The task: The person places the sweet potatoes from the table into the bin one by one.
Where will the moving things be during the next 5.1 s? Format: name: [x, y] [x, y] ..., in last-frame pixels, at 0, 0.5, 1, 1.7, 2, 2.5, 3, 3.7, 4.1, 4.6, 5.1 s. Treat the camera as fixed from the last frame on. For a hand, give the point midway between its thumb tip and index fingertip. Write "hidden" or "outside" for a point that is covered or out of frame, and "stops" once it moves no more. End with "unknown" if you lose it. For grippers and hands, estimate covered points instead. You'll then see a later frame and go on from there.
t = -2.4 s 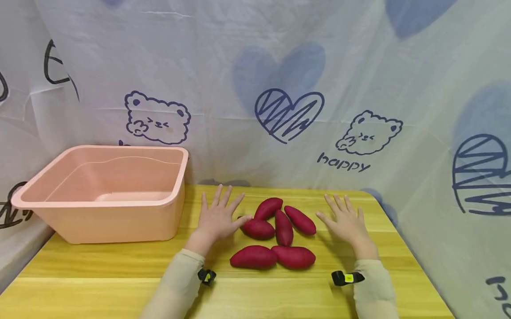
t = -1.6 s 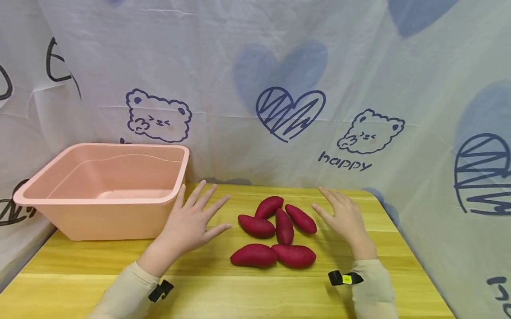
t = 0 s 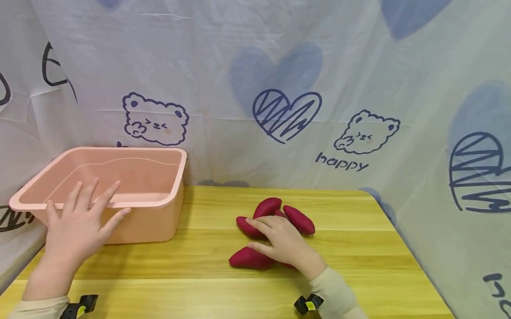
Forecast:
purple-red sweet potato: [251, 258] [251, 258] [250, 259] [247, 253] [244, 244] [237, 233] [232, 219] [221, 201] [207, 187] [187, 178] [165, 168]
right hand: [247, 230] [239, 249] [240, 256] [238, 249] [235, 241] [230, 230] [226, 217] [215, 201] [202, 187] [186, 177] [164, 167]

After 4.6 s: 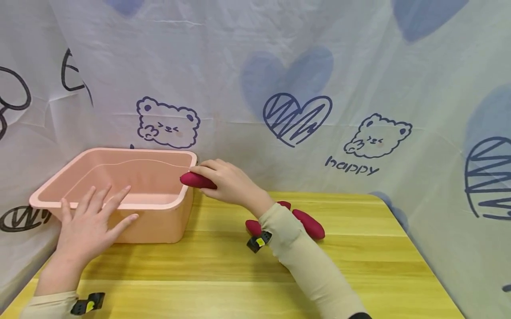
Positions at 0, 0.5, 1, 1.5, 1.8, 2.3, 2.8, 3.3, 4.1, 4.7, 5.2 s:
purple-red sweet potato: [199, 181] [177, 171] [159, 163] [152, 169] [152, 174] [152, 174] [153, 187] [173, 200] stops
right hand: [197, 180] [176, 169] [158, 162] [153, 168] [153, 172] [154, 172] [154, 172] [155, 172] [169, 179] [183, 186] [196, 194]

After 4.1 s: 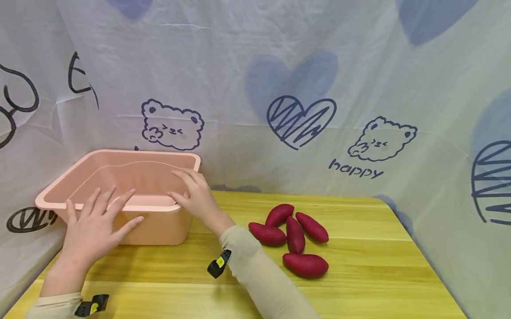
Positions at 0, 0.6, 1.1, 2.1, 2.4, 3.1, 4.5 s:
purple-red sweet potato: [267, 234] [267, 234] [267, 234] [267, 234] [267, 234] hidden [259, 228]
right hand: [173, 181] [187, 188] [200, 196] [230, 219] [237, 223] [249, 228] [247, 223]

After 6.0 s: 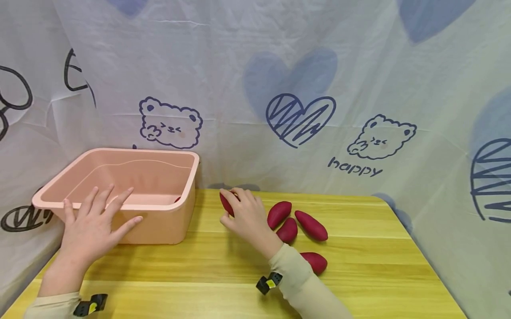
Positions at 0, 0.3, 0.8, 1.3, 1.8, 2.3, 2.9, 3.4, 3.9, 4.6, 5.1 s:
purple-red sweet potato: [230, 205] [223, 198] [208, 184] [195, 171] [178, 159] [165, 154] [163, 164] [164, 167] [164, 167] [122, 202] [122, 202]
right hand: [223, 199] [216, 195] [205, 179] [192, 166] [177, 155] [164, 149] [162, 159] [161, 163] stops

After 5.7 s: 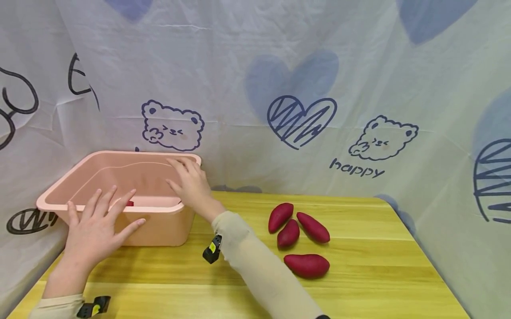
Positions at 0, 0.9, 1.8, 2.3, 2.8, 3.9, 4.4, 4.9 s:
right hand: [170, 168] [184, 177] [203, 198] [220, 210] [239, 221] [270, 238] [280, 250] [288, 258]

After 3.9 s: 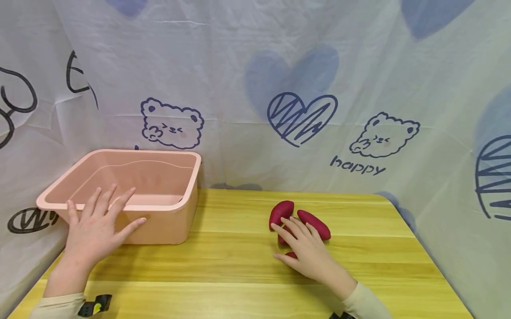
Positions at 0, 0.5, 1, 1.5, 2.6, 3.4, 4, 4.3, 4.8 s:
purple-red sweet potato: [295, 258] [295, 258] [301, 263] [301, 263] [290, 251] [267, 239] [253, 232] [242, 228] [229, 219]
right hand: [271, 236] [281, 248] [289, 256] [290, 256] [278, 243] [259, 231] [244, 226] [236, 222] [223, 213]

